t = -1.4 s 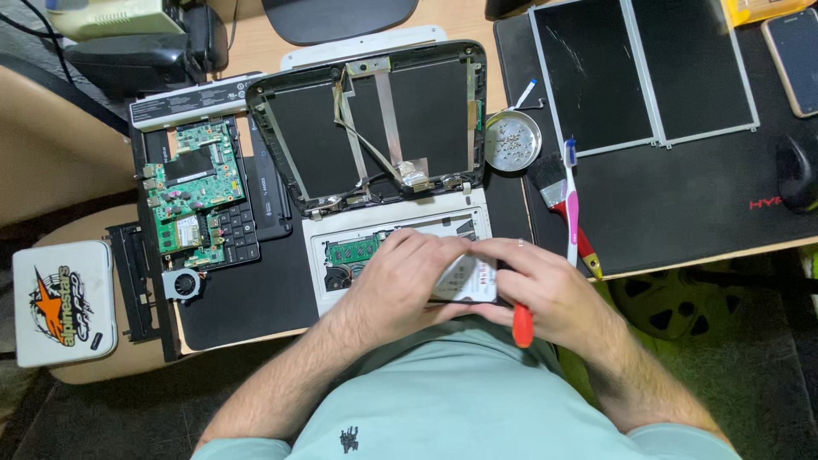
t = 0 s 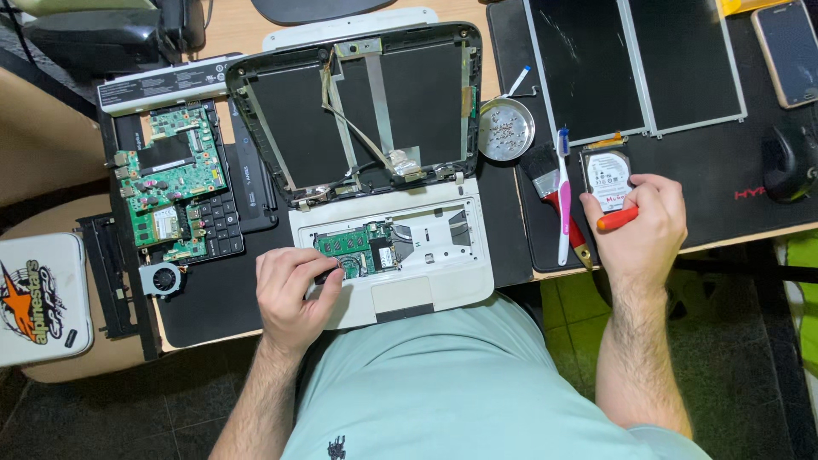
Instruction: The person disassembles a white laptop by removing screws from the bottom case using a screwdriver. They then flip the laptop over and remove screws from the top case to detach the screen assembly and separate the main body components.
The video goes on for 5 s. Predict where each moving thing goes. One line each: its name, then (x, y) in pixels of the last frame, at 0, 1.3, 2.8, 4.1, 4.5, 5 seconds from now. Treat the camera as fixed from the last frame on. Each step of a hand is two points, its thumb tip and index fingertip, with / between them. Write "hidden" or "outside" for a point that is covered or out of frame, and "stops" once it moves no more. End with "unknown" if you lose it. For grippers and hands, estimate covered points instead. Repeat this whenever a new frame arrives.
small white and dark gray laptop: (381, 204) (379, 214) (388, 217) (404, 216) (405, 217) (397, 218)
orange-handled screwdriver: (620, 218) (479, 221) (532, 222) (536, 229) (542, 238) (529, 241)
left hand: (341, 266)/(333, 264) (285, 257)/(279, 245) (302, 279)/(286, 264) (321, 276)/(303, 223) (318, 277)/(301, 226) (310, 274)/(297, 224)
right hand: (589, 199)/(626, 217) (453, 220)/(493, 178) (527, 218)/(550, 193) (540, 220)/(552, 194) (548, 231)/(560, 205) (531, 233)/(542, 211)

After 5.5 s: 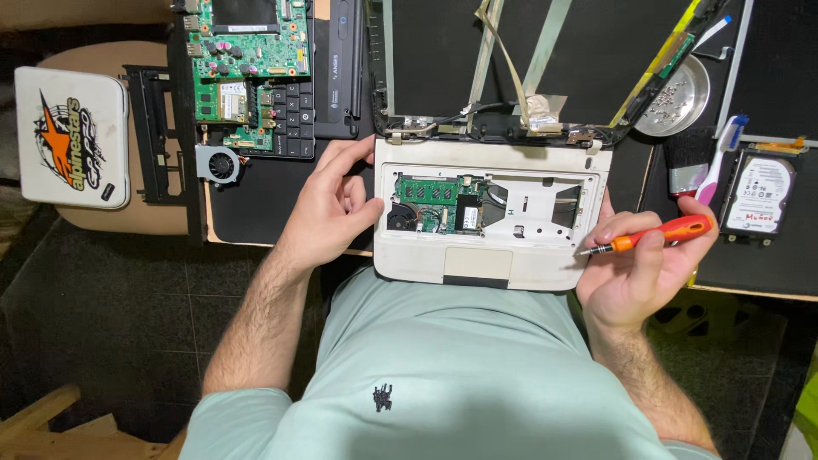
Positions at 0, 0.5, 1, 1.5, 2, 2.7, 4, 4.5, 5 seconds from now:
orange-handled screwdriver: (645, 238) (632, 216) (550, 165) (512, 163) (499, 173) (554, 201) (486, 253) (472, 241) (469, 238)
left hand: (376, 200)/(380, 140) (379, 195)/(380, 138) (395, 151)/(368, 87) (417, 172)/(402, 124) (416, 171)/(401, 125) (418, 204)/(430, 201) (409, 147)/(382, 90) stops
right hand: (658, 229)/(676, 206) (619, 210)/(648, 199) (515, 173)/(534, 159) (476, 168)/(503, 156) (471, 174)/(490, 165) (526, 198)/(537, 193) (468, 232)/(497, 231) (473, 214)/(489, 219) (476, 209)/(489, 220)

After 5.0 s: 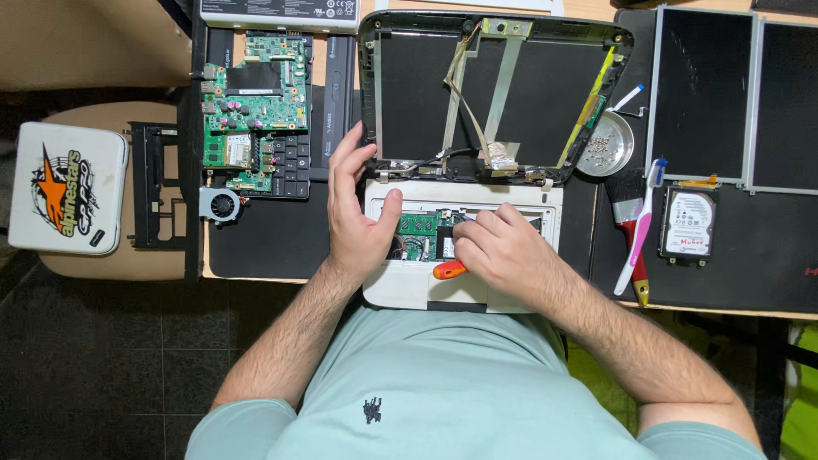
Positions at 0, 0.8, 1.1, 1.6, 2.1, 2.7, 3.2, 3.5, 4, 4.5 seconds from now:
small white and dark gray laptop: (465, 198) (462, 200) (467, 197) (476, 239) (464, 242) (475, 248) (337, 187) (397, 212) (448, 224) (452, 222)
orange-handled screwdriver: (451, 268) (561, 242) (613, 242) (640, 249) (628, 251) (595, 283) (511, 246) (552, 236) (607, 239) (604, 241)
left hand: (396, 187)/(375, 146) (394, 183)/(358, 118) (338, 146)/(354, 93) (381, 245)/(377, 222) (379, 262)/(377, 209) (408, 264)/(451, 205) (229, 238)/(245, 162) (322, 256)/(319, 199) (373, 263)/(348, 213) (446, 260)/(439, 201)
right hand: (455, 242)/(467, 252) (522, 230)/(543, 248) (589, 218)/(594, 238) (606, 253)/(598, 239) (567, 265)/(605, 263) (539, 301)/(561, 302) (479, 257)/(500, 263) (510, 248)/(515, 236) (560, 245)/(585, 251) (550, 248)/(583, 253)

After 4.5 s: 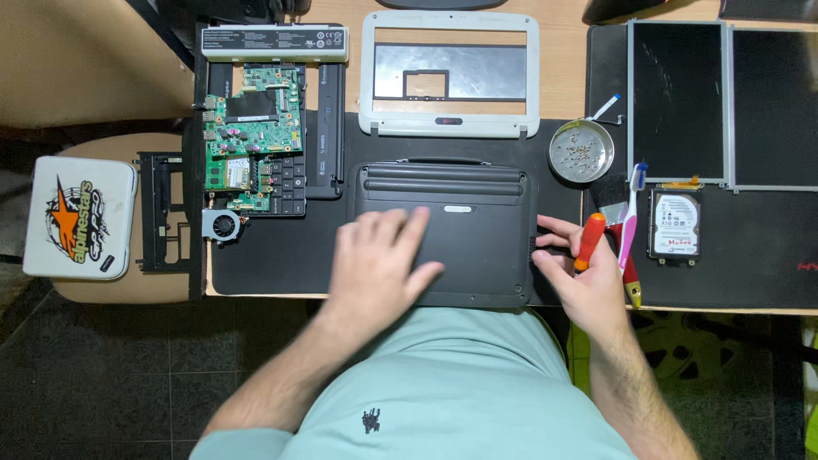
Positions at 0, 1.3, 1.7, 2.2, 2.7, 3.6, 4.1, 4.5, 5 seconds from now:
orange-handled screwdriver: (588, 245) (575, 248) (543, 233) (496, 250) (499, 245) (472, 210) (482, 71) (452, 9) (336, 53)
black laptop battery: (442, 185) (442, 185) (442, 185) (442, 185) (450, 184) (440, 180) (458, 50) outside (296, 38)
left hand: (436, 270)/(426, 213) (482, 271)/(468, 214) (482, 271)/(467, 215) (483, 270)/(468, 214) (432, 216)/(441, 176) (417, 171)/(419, 159) (423, 185)/(413, 157) (424, 187)/(415, 176) (424, 193)/(413, 182)
right hand: (537, 255)/(569, 258) (526, 255)/(562, 267) (511, 224)/(521, 229) (484, 233)/(487, 237) (488, 230)/(490, 239) (445, 186)/(439, 168) (463, 65)/(454, 38) (450, 5)/outside (334, 49)/(296, 21)

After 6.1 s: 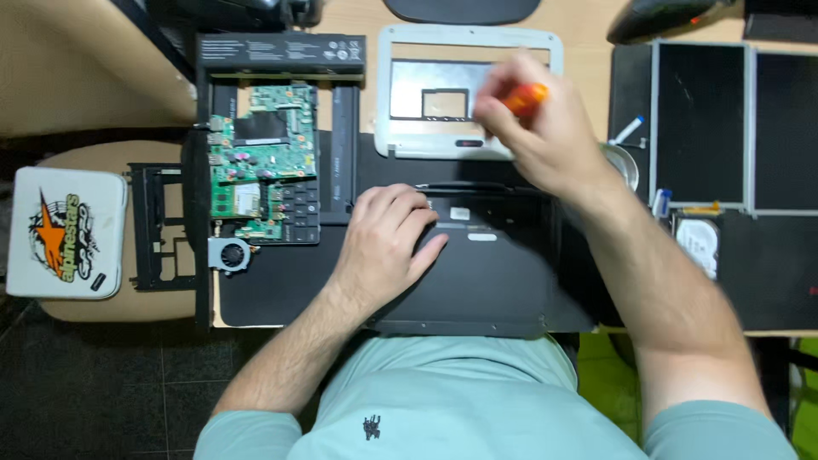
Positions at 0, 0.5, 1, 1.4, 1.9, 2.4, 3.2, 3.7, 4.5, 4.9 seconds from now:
orange-handled screwdriver: (518, 101) (547, 179) (520, 192) (523, 197) (517, 220) (523, 217) (516, 213) (522, 211) (519, 204) (559, 193)
left hand: (445, 234)/(433, 218) (450, 258)/(423, 226) (445, 270)/(421, 232) (433, 262)/(420, 236) stops
right hand: (476, 99)/(483, 105) (528, 185)/(561, 149) (506, 197)/(525, 159) (511, 197)/(525, 166) (502, 222)/(500, 194) (507, 224)/(520, 207) (531, 196)/(513, 198) (547, 193)/(515, 180) (519, 199)/(505, 188) (597, 178)/(564, 157)

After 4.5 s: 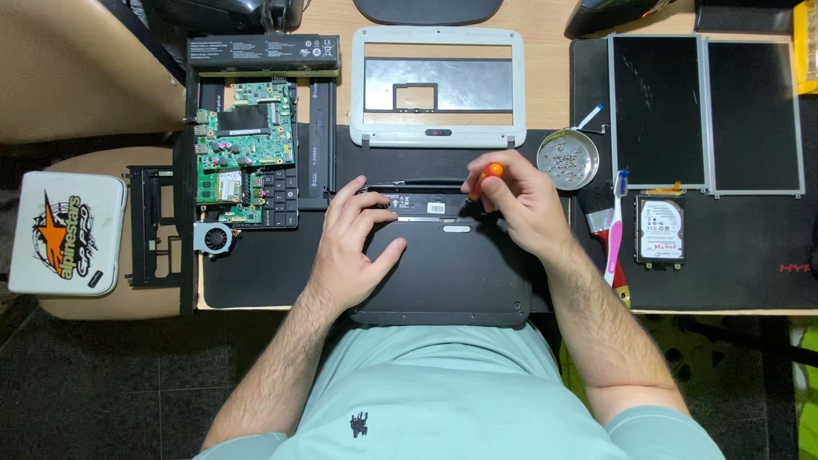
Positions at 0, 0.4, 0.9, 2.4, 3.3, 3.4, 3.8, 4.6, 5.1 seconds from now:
orange-handled screwdriver: (483, 183) (517, 170) (622, 118) hidden (404, 184) (405, 182) (409, 182) (414, 189) (408, 179)
right hand: (482, 177)/(470, 169) (548, 151)/(522, 138) (592, 117)/(610, 118) (401, 191)/(400, 179) (415, 170)/(393, 179) (418, 169)/(391, 172) (417, 170)/(391, 170) (408, 192)/(406, 170) (413, 172)/(393, 174)

